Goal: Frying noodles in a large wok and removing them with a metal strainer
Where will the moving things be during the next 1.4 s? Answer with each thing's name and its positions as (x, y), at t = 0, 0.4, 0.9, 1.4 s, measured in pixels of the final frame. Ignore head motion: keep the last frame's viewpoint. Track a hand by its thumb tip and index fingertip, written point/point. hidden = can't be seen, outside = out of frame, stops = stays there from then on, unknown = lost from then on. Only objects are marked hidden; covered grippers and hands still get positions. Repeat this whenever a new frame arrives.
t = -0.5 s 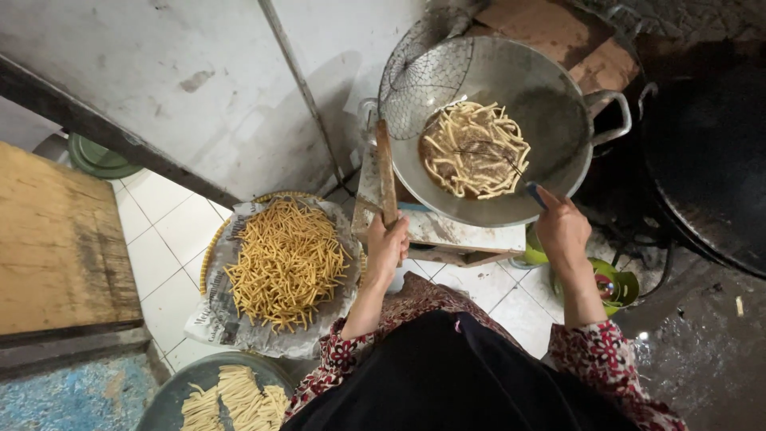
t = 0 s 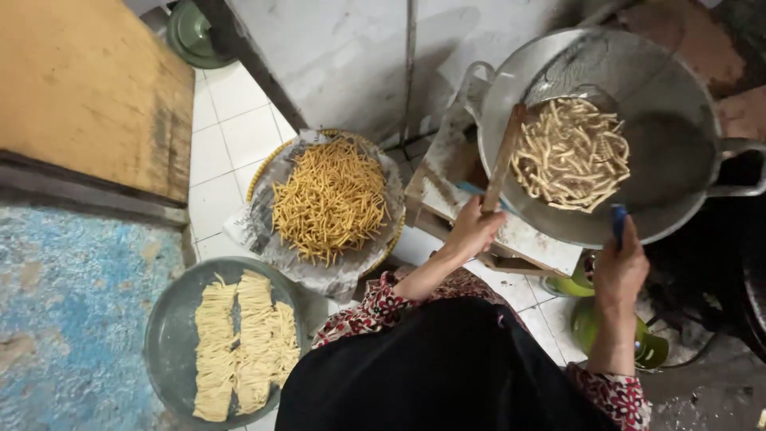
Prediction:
wire strainer with wooden handle: (527, 105) (551, 84) (536, 76) (523, 68)
blue-handled spatula: (619, 219) (628, 218) (689, 213) (588, 192)
left hand: (506, 215)/(498, 210) (498, 208)/(488, 202) (489, 190)/(477, 180) (479, 180)/(468, 176)
right hand: (614, 241)/(626, 215) (621, 240)/(636, 217) (676, 224)/(694, 213) (584, 204)/(587, 197)

